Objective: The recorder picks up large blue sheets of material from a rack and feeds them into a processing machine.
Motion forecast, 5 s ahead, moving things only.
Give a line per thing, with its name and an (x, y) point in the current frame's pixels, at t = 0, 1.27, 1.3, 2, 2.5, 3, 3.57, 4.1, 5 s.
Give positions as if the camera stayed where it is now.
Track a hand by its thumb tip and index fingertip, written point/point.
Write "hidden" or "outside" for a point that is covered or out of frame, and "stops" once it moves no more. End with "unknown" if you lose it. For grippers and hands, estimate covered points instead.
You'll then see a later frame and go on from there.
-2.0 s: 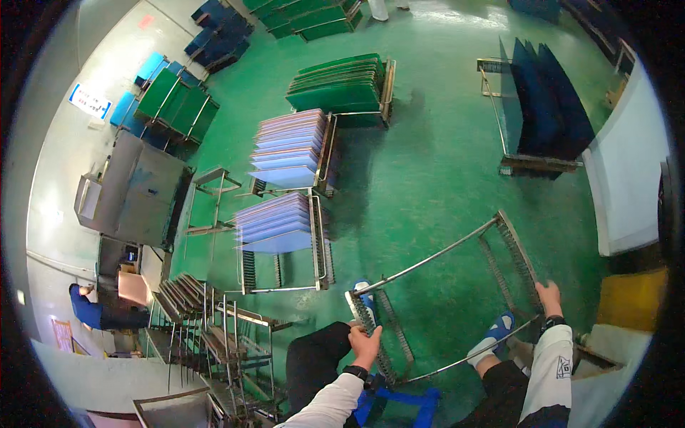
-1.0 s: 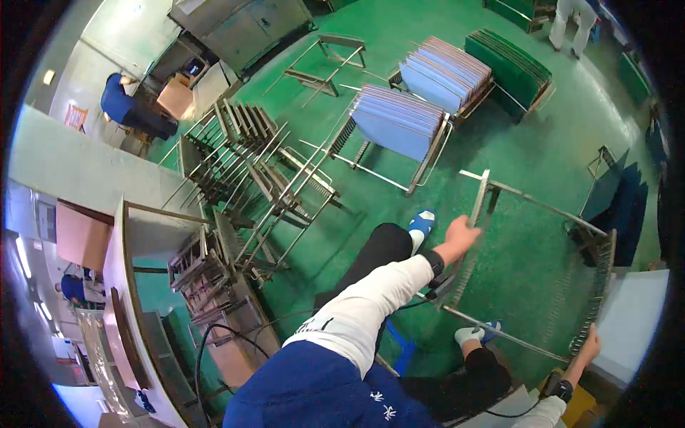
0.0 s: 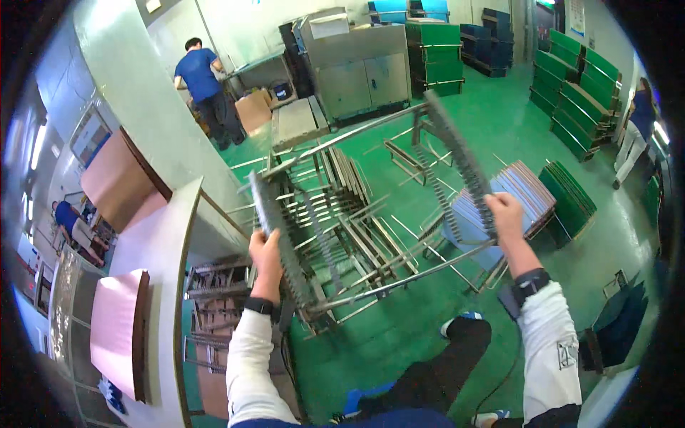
empty slotted metal rack: (375, 212) (348, 254) (351, 253) (345, 238) stops
metal rack of dark blue sheets: (614, 324) (614, 324) (614, 324) (614, 324) (614, 324) (614, 324) (602, 342) (591, 344) (543, 364)
left hand: (276, 231)/(271, 233) (305, 257)/(295, 247) (309, 255)/(299, 244) (476, 311)/(478, 303) (493, 344)/(495, 335) (506, 335)/(510, 329) (518, 324)/(520, 319) (508, 333)/(513, 328) (493, 334)/(492, 331)
right hand: (488, 199)/(489, 201) (472, 272)/(471, 275) (482, 275)/(481, 278) (554, 400)/(550, 401) (547, 408)/(542, 410) (584, 347)/(592, 346) (593, 345)/(598, 343) (561, 353)/(564, 354) (533, 344)/(531, 351)

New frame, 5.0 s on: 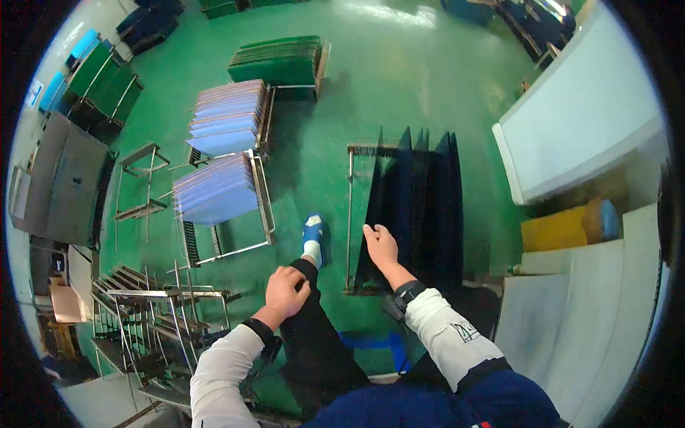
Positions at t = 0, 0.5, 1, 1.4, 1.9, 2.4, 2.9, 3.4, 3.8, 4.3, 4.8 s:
large blue sheet: (374, 209) (397, 203) (382, 211) (388, 208) (380, 210) (373, 211) (371, 208) (378, 205) (486, 208) hidden hidden
left hand: (307, 284)/(303, 281) (312, 281)/(307, 279) (312, 280)/(308, 280) (313, 280)/(307, 279) (316, 279)/(311, 279) (316, 279)/(310, 278) (315, 279)/(308, 280) (320, 277)/(312, 278) (321, 274)/(313, 273) (316, 267)/(304, 245) (326, 282)/(309, 252)
right hand: (366, 228)/(376, 227) (377, 220)/(379, 220) (363, 222)/(372, 233) (370, 235)/(372, 235) (387, 234)/(393, 231) (387, 235)/(393, 213) (377, 222)/(385, 219) (390, 212)/(393, 212) (544, 216)/(536, 207) unknown

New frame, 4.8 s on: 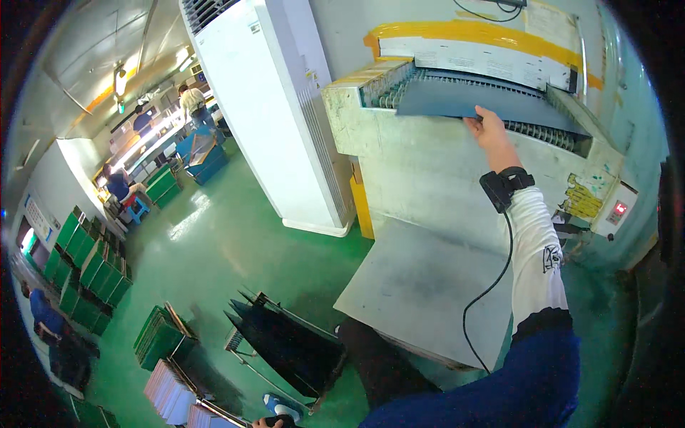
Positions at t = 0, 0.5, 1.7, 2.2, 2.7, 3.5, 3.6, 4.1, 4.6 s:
large blue sheet: (487, 104) (470, 89) stops
large blue sheet: hidden hidden hidden (262, 369) (265, 358) (263, 357) (259, 358) (242, 347) (296, 212)
right hand: (476, 104)/(475, 106) (465, 104)/(462, 112) (406, 159)/(399, 151) (268, 350)/(272, 348) (278, 366)/(283, 361) (280, 367)/(284, 365) (275, 367)/(279, 364) (263, 336)/(262, 334) (371, 209)/(372, 198)

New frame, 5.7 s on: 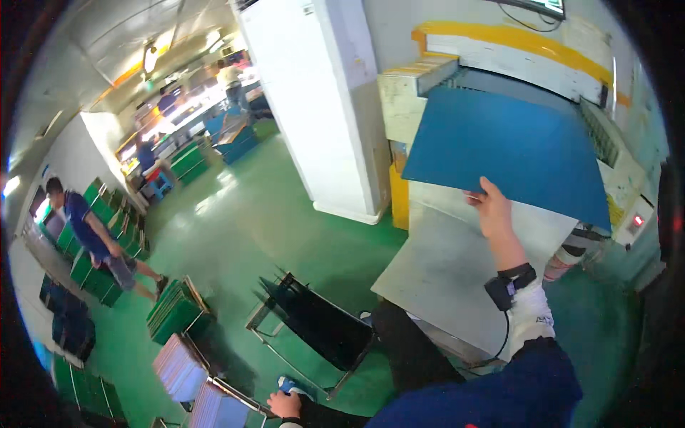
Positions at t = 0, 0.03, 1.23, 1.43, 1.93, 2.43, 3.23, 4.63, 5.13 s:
large blue sheet: (505, 153) (506, 152) (520, 158) (523, 156) (528, 151) (533, 138) (530, 128) stops
right hand: (483, 177)/(480, 177) (484, 177)/(480, 177) (498, 167)/(493, 167) (495, 168)/(490, 168) (493, 156)/(490, 158) (495, 140)/(490, 141) (495, 131)/(491, 132) (496, 126)/(491, 129) (499, 125)/(495, 127)

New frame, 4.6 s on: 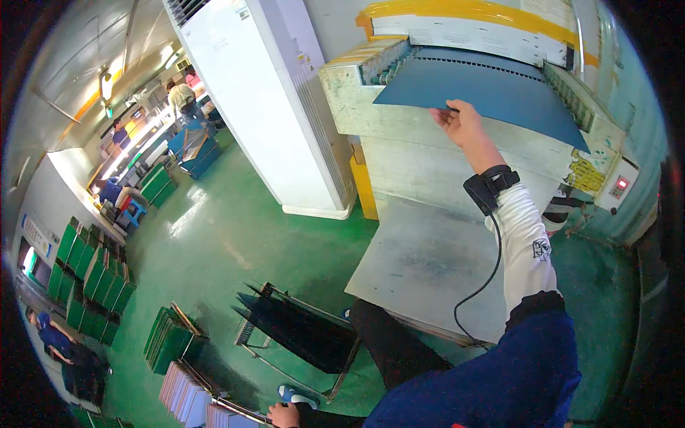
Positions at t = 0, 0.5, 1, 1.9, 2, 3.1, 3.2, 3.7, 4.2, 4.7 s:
large blue sheet: (482, 92) (478, 90) (452, 104) (404, 86) stops
right hand: (448, 100)/(443, 104) (451, 99)/(447, 102) (461, 87)/(451, 95) (345, 309)/(345, 300) (346, 310)/(346, 301) (350, 318)/(356, 310) stops

